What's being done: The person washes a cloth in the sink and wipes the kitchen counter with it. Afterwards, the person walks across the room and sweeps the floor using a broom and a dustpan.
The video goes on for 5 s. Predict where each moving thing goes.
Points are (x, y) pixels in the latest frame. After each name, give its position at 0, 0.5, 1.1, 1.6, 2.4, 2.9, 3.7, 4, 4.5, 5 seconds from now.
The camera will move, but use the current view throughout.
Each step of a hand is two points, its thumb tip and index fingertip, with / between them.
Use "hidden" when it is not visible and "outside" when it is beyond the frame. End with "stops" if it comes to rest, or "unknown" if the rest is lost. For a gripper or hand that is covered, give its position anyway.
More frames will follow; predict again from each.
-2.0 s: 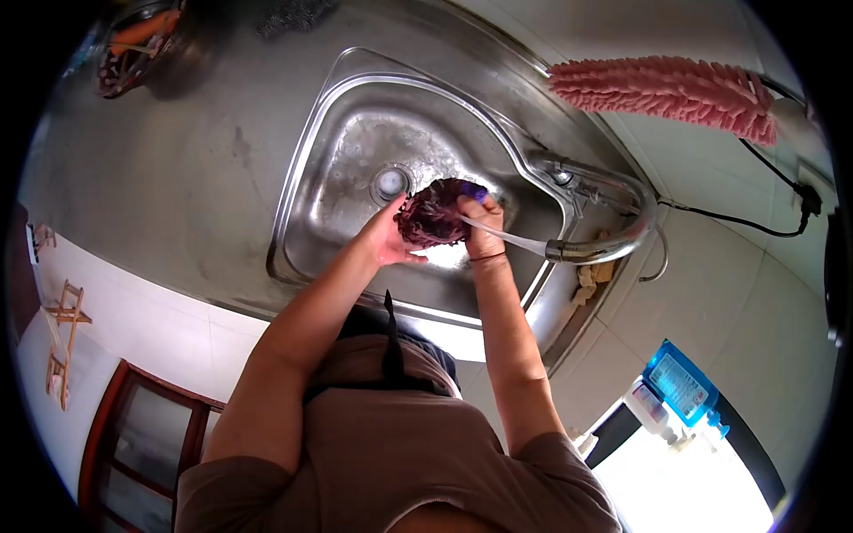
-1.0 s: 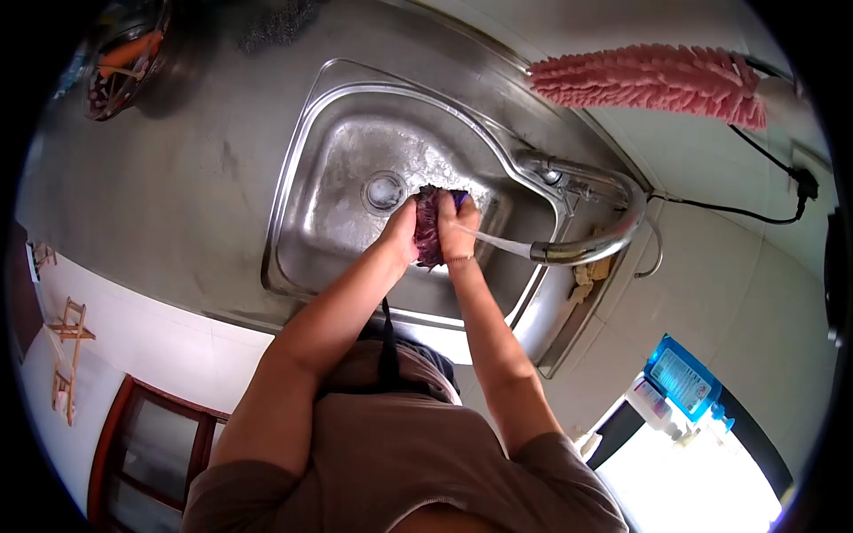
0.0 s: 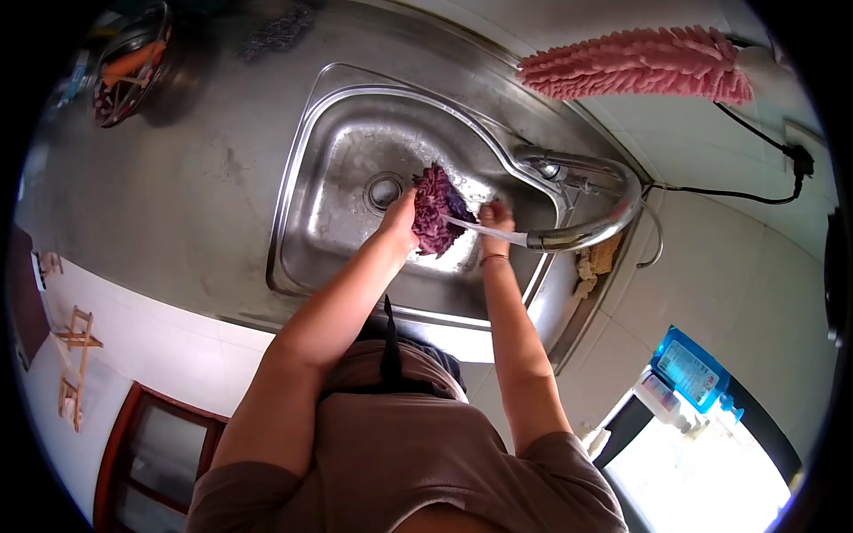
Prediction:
maroon and purple chenille cloth: (439, 212) (408, 222) (449, 290) (441, 304) (469, 302) (454, 294) (436, 256) (436, 246) (441, 274) (418, 260)
chrome faucet handle: (577, 184) (568, 204) (575, 182) stops
left hand: (412, 187)/(434, 189) (388, 199)/(406, 199) (431, 257)/(458, 259) (428, 272)/(450, 280) (476, 294)/(483, 279) (477, 316)/(475, 301) (461, 276)/(451, 273) (453, 257)/(444, 257) (459, 301)/(463, 295) (446, 282)/(441, 277)
right hand: (483, 205)/(488, 202) (554, 206)/(565, 194) (469, 260)/(467, 249) (444, 318)/(458, 313) (485, 290)/(458, 262) (453, 268)/(438, 262) (417, 240)/(424, 236) (414, 233)/(425, 230) (438, 240)/(428, 244) (404, 235)/(408, 230)

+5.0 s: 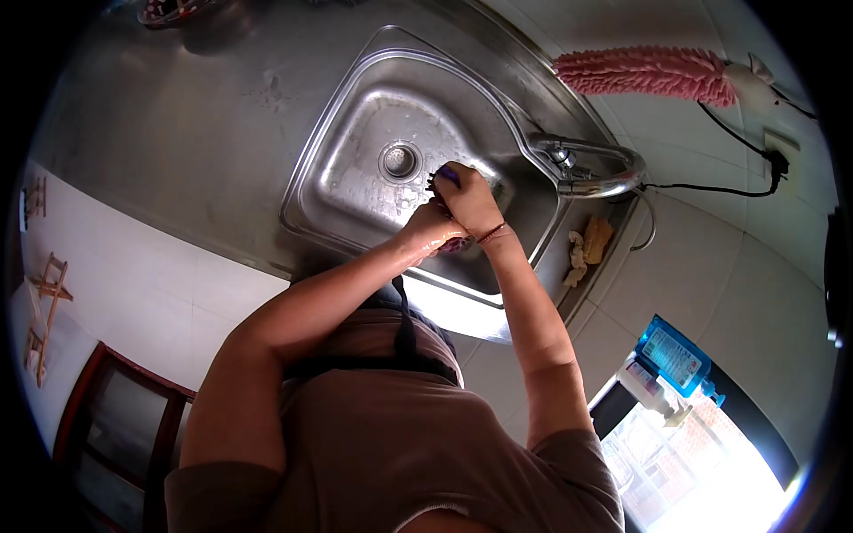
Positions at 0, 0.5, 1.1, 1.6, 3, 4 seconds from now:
maroon and purple chenille cloth: (445, 207) (421, 184) (413, 185) hidden (439, 215) (418, 195)
left hand: (470, 230)/(462, 228) (447, 217)/(437, 203) (436, 223)/(430, 199) (428, 232)/(428, 215) (459, 243)/(449, 241) (411, 174)/(424, 189)
right hand: (439, 178)/(440, 177) (418, 178)/(424, 177) (410, 186)/(415, 184) (410, 195)/(412, 191) (427, 191)/(432, 192) (433, 184)/(407, 201)

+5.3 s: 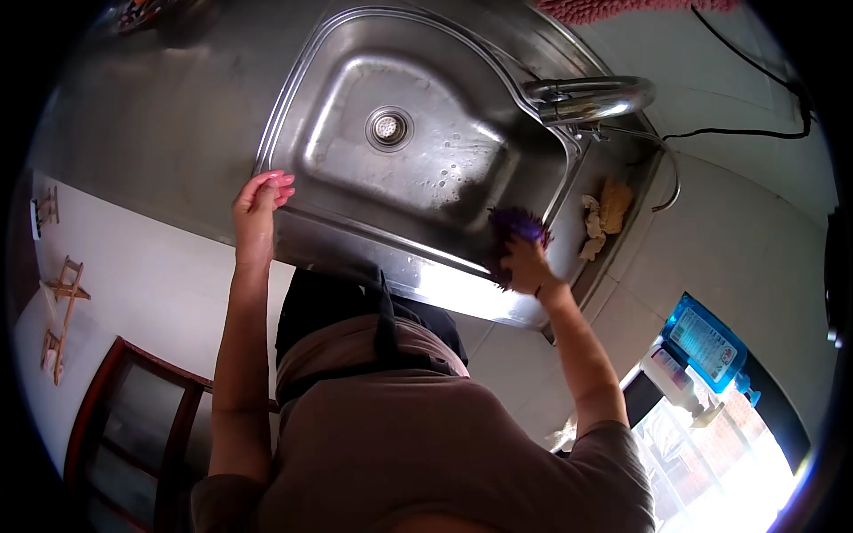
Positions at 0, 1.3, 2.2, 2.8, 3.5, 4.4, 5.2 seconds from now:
maroon and purple chenille cloth: (517, 240) (327, 157) (411, 163) (375, 157) (360, 108) (434, 192) (431, 99)
left hand: (275, 179)/(284, 172) (197, 147)/(207, 143) (230, 152)/(242, 146) (203, 162)/(213, 155) (196, 162)/(205, 155) (195, 167)/(208, 161) (161, 200)/(169, 189)
right hand: (504, 278)/(506, 265) (316, 140)/(322, 137) (399, 181)/(396, 178) (356, 160)/(361, 151) (328, 126)/(327, 115) (411, 183)/(421, 175) (428, 95)/(435, 90)

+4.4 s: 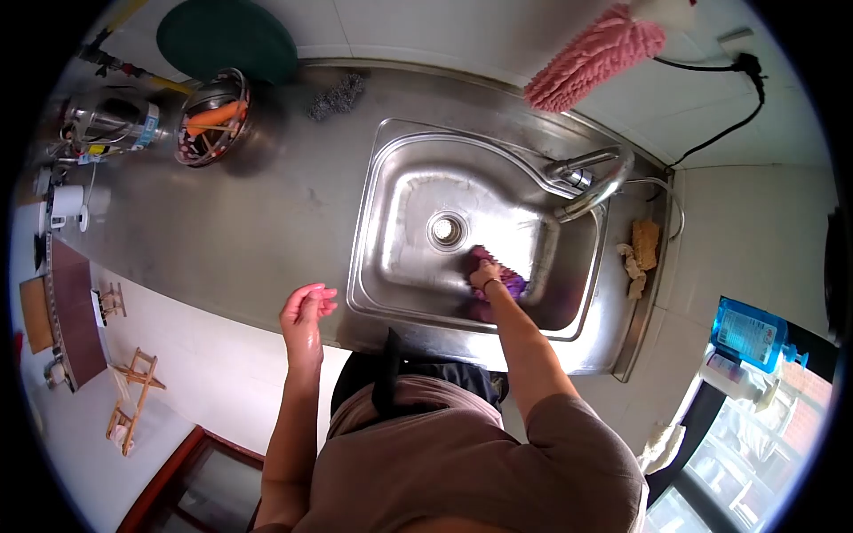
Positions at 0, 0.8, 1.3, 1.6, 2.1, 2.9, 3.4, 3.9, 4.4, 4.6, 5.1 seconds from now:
maroon and purple chenille cloth: (494, 276) (473, 197) (432, 244) (440, 253) (482, 275) (457, 268) (459, 262) (455, 272) (453, 284) (463, 280) (460, 276)
left hand: (312, 291)/(321, 286) (284, 316)/(290, 307) (354, 287)/(360, 283) (413, 244)/(440, 271) (470, 263)/(487, 262) (463, 226)/(484, 236) (472, 245)/(472, 242) (465, 257)/(462, 256) (465, 276)/(460, 271) (474, 265)/(467, 255) (432, 253)/(442, 251)
right hand: (474, 273)/(480, 263) (469, 193)/(474, 188) (427, 257)/(425, 247) (446, 262)/(450, 238) (504, 268)/(489, 250) (487, 260)/(477, 259) (491, 240)/(477, 238) (479, 242)/(474, 245) (464, 243)/(458, 254) (478, 252)/(463, 256) (492, 285)/(477, 251)

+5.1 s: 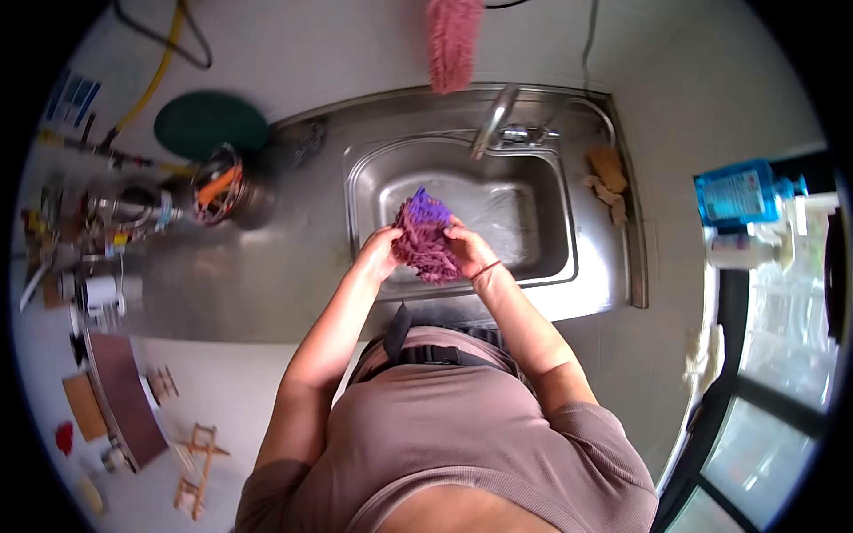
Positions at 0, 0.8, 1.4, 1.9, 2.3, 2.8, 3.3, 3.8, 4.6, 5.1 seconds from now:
maroon and purple chenille cloth: (426, 237) (337, 247) (324, 285) (334, 277) (261, 231) (218, 197) (170, 258) (175, 280) (189, 276) (272, 310)
left hand: (401, 228)/(410, 226) (387, 219)/(404, 211) (394, 228)/(410, 223) (382, 241)/(386, 214) (312, 256)/(292, 243) (263, 308)/(263, 301) (246, 317)/(248, 310) (231, 347)/(232, 340) (226, 351)/(226, 345) (237, 347)/(238, 340)
right hand: (447, 231)/(433, 213) (386, 244)/(394, 228) (394, 220)/(379, 239) (407, 222)/(387, 220) (318, 214)/(330, 188) (263, 192)/(265, 175) (220, 265)/(216, 248) (237, 288)/(225, 276) (255, 286)/(242, 281) (339, 326)/(323, 319)

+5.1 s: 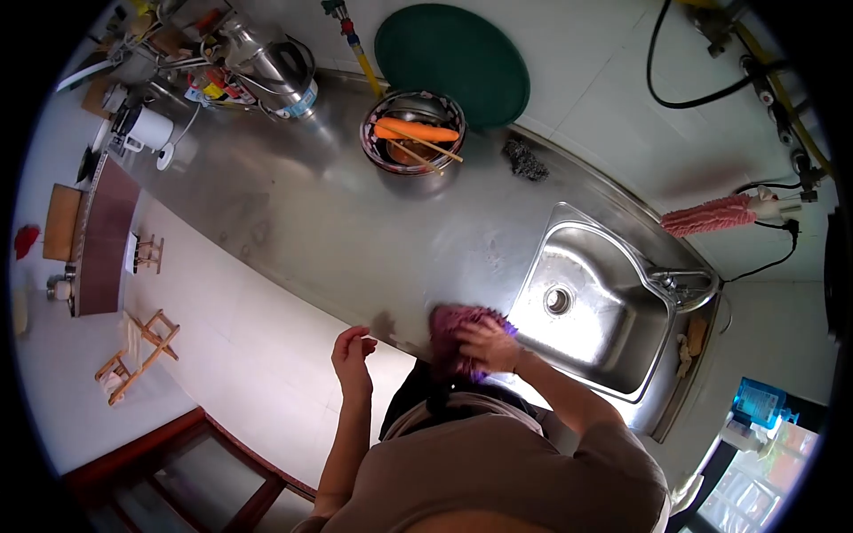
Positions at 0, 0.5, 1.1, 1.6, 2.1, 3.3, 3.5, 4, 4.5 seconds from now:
maroon and purple chenille cloth: (468, 340) (570, 285) (498, 318) (453, 382) hidden hidden hidden hidden hidden
left hand: (357, 337)/(361, 328) (379, 395)/(382, 386) (342, 451)/(343, 441) (299, 509)/(296, 504) outside unknown
right hand: (476, 365)/(463, 350) (574, 254)/(571, 242) (505, 296)/(512, 262) (332, 417)/(312, 404) (250, 425)/(232, 417) unknown

